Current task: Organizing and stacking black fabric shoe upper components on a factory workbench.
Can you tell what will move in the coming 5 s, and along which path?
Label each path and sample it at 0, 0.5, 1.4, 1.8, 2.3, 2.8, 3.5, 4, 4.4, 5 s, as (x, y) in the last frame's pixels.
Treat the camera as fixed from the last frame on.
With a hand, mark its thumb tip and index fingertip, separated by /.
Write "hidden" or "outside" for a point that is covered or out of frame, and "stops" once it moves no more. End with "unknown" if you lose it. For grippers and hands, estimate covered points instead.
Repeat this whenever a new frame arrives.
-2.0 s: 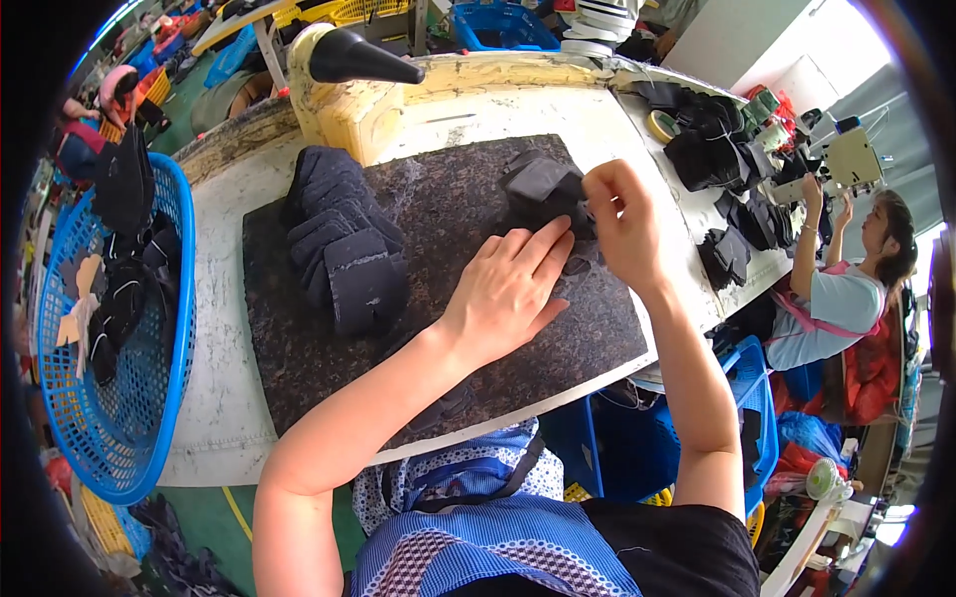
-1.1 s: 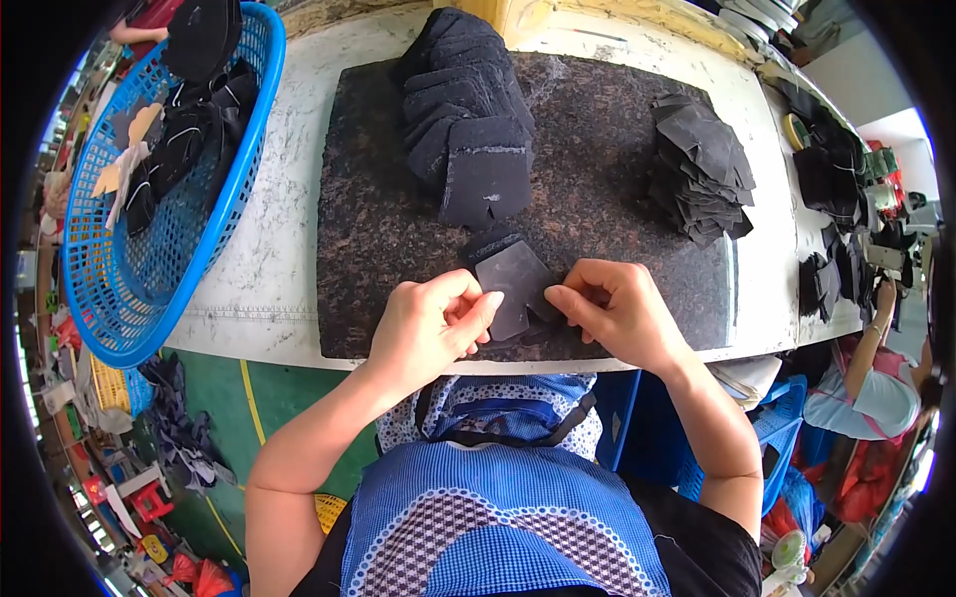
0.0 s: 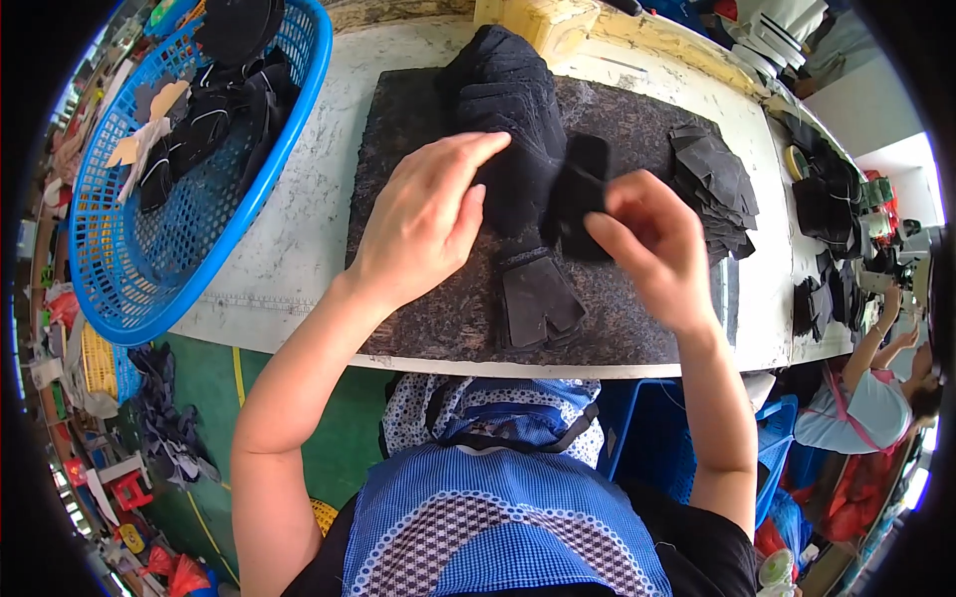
black padded fabric piece: (583, 197) (537, 263) (537, 263) (537, 263) (537, 263) hidden hidden hidden hidden hidden
gray notched fabric piece: (717, 167) (727, 179) (609, 310) (548, 312) (549, 308) (536, 310) (536, 310) (536, 310) hidden hidden
black padded fabric piece: hidden (514, 180) (514, 180) (514, 180) (514, 180) (528, 158) (534, 170) (592, 286) (565, 325) (565, 325)
left hand: (477, 187)/(502, 140) (581, 355)/(603, 303) (597, 297)/(596, 317) (531, 315)/(505, 328) (519, 317)/(525, 310) (500, 170)/(514, 137) (505, 161)/(507, 145) (490, 191)/(506, 148) (616, 294)/(639, 275) (693, 269)/(717, 240)
right hand: (589, 227)/(602, 221) (724, 186)/(745, 174) (656, 362)/(688, 318) (572, 311)/(583, 324) (565, 316)/(598, 312) (546, 181)/(559, 157) (549, 181)/(551, 168) (618, 272)/(644, 253) (748, 180)/(757, 176) (730, 172)/(716, 143)

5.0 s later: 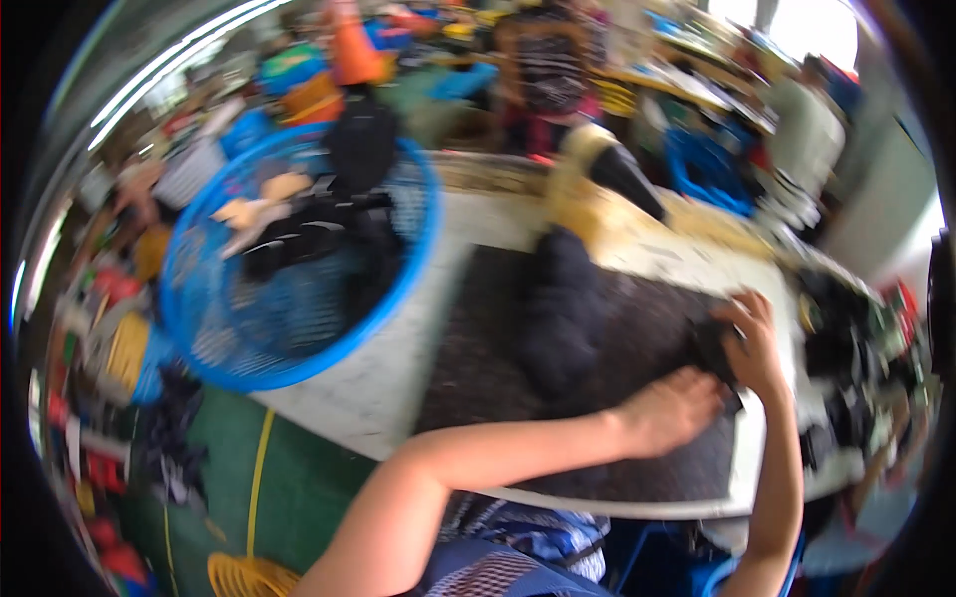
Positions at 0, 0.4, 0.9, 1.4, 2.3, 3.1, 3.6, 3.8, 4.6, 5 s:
gray notched fabric piece: (714, 346) (715, 334) (773, 344) (674, 416) (573, 460) (570, 464) (570, 464) (570, 464) hidden hidden
black padded fabric piece: (560, 358) (560, 358) (560, 358) (560, 358) (560, 358) (560, 358) (566, 343) (576, 358) (570, 419) (566, 449)
left hand: (692, 425)/(715, 400) (697, 420)/(720, 395) (701, 416)/(720, 394) (654, 382)/(658, 401) (562, 459)/(540, 467) (553, 429)/(564, 395) (550, 347)/(553, 338) (559, 342)/(564, 334) (600, 464)/(604, 438) (544, 493)/(560, 483)
right hand: (732, 340)/(721, 316) (745, 347)/(741, 337) (789, 358)/(796, 355) (690, 447)/(690, 433) (596, 460)/(601, 468) (594, 396)/(611, 384) (584, 351)/(583, 335) (598, 349)/(603, 347) (610, 440)/(621, 435) (723, 410)/(744, 414)

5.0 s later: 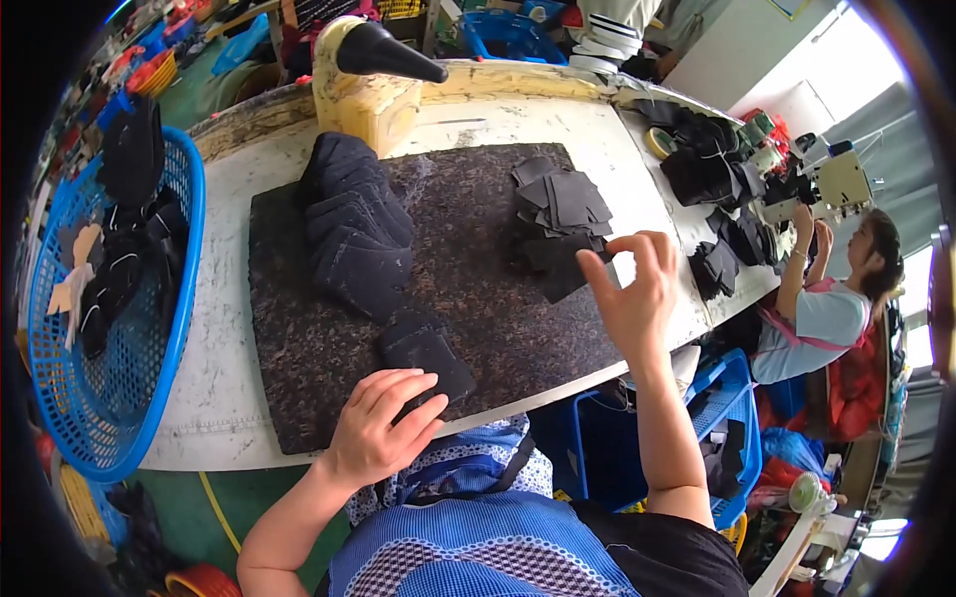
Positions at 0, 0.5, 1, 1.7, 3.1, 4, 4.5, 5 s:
gray notched fabric piece: (568, 269) (455, 458) (428, 368) (425, 369) (425, 369) hidden hidden hidden
black padded fabric piece: (366, 276) (366, 276) (366, 276) (361, 254) (367, 257) (445, 371) stops
gray notched fabric piece: (575, 199) (575, 199) (575, 199) (575, 199) (575, 199) (575, 194) (573, 200) (560, 304)
left hand: (433, 419)/(441, 402) (448, 471)/(429, 471) (421, 377)/(402, 403) (346, 269)/(333, 245) (365, 221)/(338, 212) (518, 273)/(525, 235) (547, 244)/(546, 194) (544, 365)/(522, 312)
right hand: (591, 253)/(619, 250) (476, 472)/(480, 458) (459, 358)/(472, 363) (396, 260)/(405, 237) (372, 275)/(389, 264) (587, 200)/(603, 187) (590, 211)/(600, 212) (584, 329)/(589, 323)

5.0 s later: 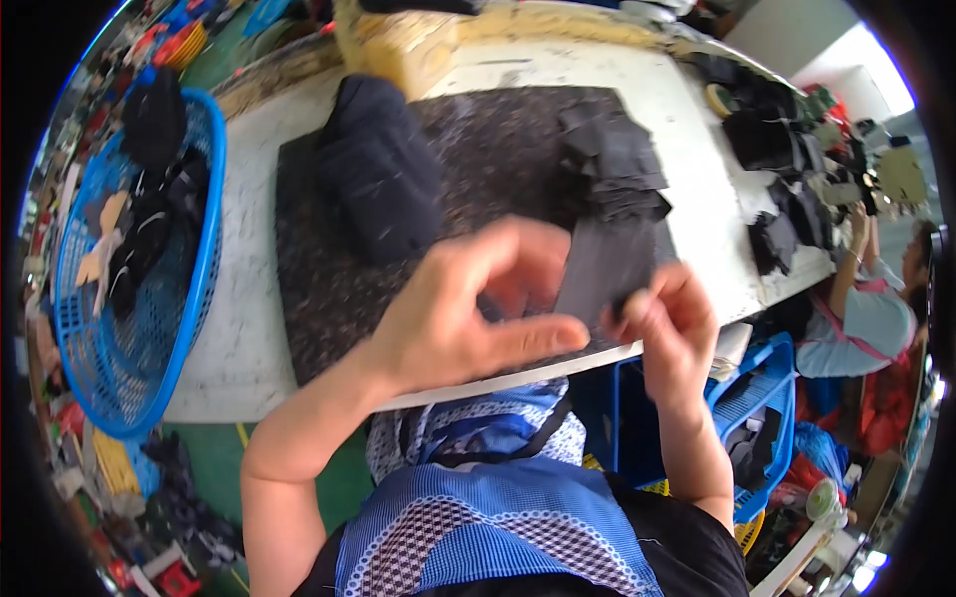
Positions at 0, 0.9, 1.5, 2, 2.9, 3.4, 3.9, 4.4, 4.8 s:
gray notched fabric piece: (605, 269) (465, 323) (462, 324) (462, 324) hidden hidden hidden hidden hidden
black padded fabric piece: (396, 216) (396, 216) (391, 193) (409, 202) (459, 309) (481, 327) stops
gray notched fabric piece: hidden hidden hidden hidden (620, 144) (620, 144) (590, 145) (614, 153) (628, 165)
left hand: (581, 338)/(563, 274) (431, 327)/(405, 340) (361, 193)/(353, 185) (403, 218)/(396, 180) (370, 221)/(385, 177) (576, 249)/(586, 180) (559, 202)/(554, 147) (575, 208)/(581, 161) (583, 214)/(579, 166)
right hand: (630, 300)/(636, 293) (515, 318)/(543, 315) (413, 183)/(406, 168) (426, 174)/(418, 171) (464, 276)/(467, 252) (641, 149)/(655, 121) (590, 148)/(605, 118) (620, 194)/(635, 177) (676, 160)/(677, 162)

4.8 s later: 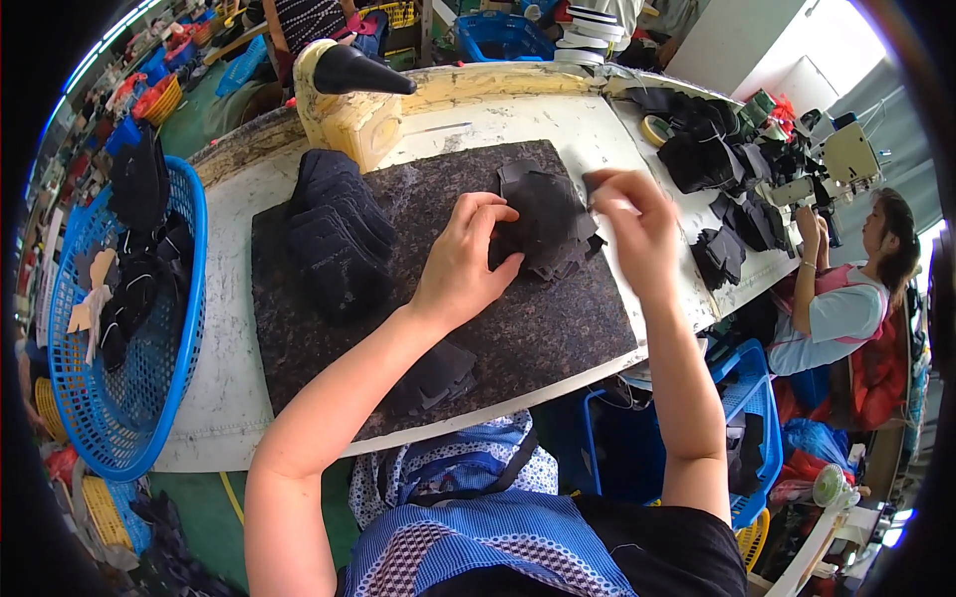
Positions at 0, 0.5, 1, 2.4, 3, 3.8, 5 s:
gray notched fabric piece: (547, 212) (461, 459) (409, 368) hidden hidden hidden hidden
black padded fabric piece: (347, 278) (347, 278) (347, 278) (415, 361) (429, 369) stops
gray notched fabric piece: hidden (541, 198) (541, 198) (541, 198) (519, 201) (583, 277) (434, 364)
left hand: (519, 262)/(510, 218) (461, 467)/(470, 467) (406, 381)/(399, 403) (314, 280)/(331, 238) (518, 232)/(497, 176) (497, 256)/(474, 190) (422, 399)/(429, 372)
right hand: (595, 198)/(597, 200) (490, 469)/(486, 448) (447, 372)/(467, 375) (440, 353)/(444, 320) (545, 192)/(547, 174) (625, 260)/(627, 254) (469, 394)/(438, 366)

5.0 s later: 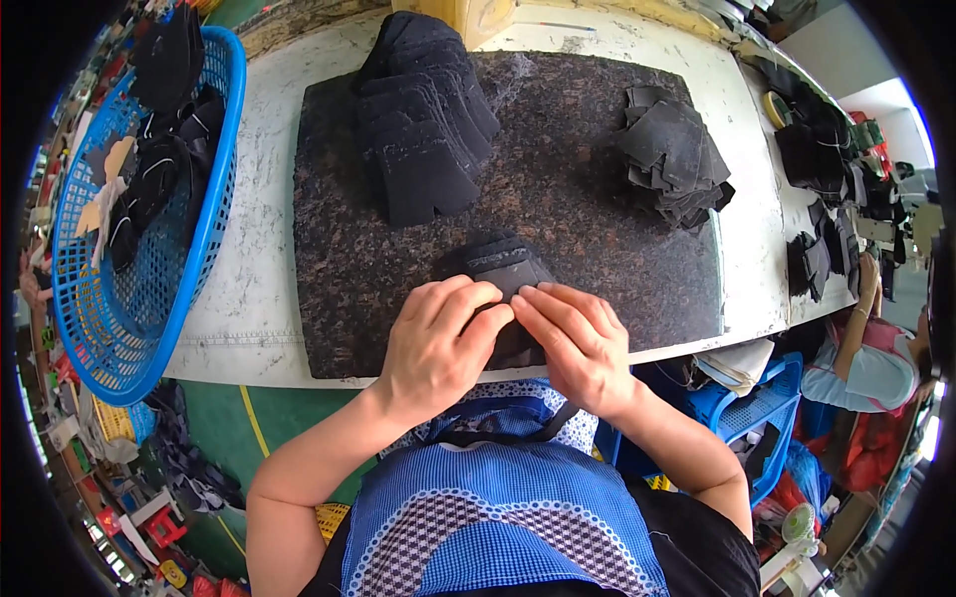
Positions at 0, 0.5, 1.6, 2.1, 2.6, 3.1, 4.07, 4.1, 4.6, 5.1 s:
stack of paired black and gray fabric pieces: hidden (472, 301) (506, 158) (643, 85) (656, 66) stops
black padded fabric piece: (427, 179) (427, 179) hidden (408, 174) (447, 243) (538, 314) (519, 313) stops
black padded fabric piece: hidden hidden hidden hidden (410, 241) (441, 191) (429, 156) stops
gray notched fabric piece: (668, 142) (668, 142) (668, 142) (668, 142) (668, 142) (668, 142) (666, 147) (671, 152) (525, 393) (508, 308)
left hand: (489, 337)/(508, 310) (497, 358)/(409, 251) (499, 226)/(508, 191) (385, 175)/(373, 136) (432, 257)/(402, 249) (415, 170)/(379, 186) (643, 163)/(637, 144) (645, 169)/(643, 149) (503, 410)/(495, 404) (491, 317)/(469, 336)
right hand: (545, 342)/(521, 306) (490, 333)/(510, 270) (572, 195)/(575, 133) (663, 73)/(660, 55) (711, 187)/(702, 173) (556, 254)/(554, 268) (672, 174)/(686, 122) (672, 177)/(683, 123) (550, 407)/(550, 415) (541, 315)/(556, 323)

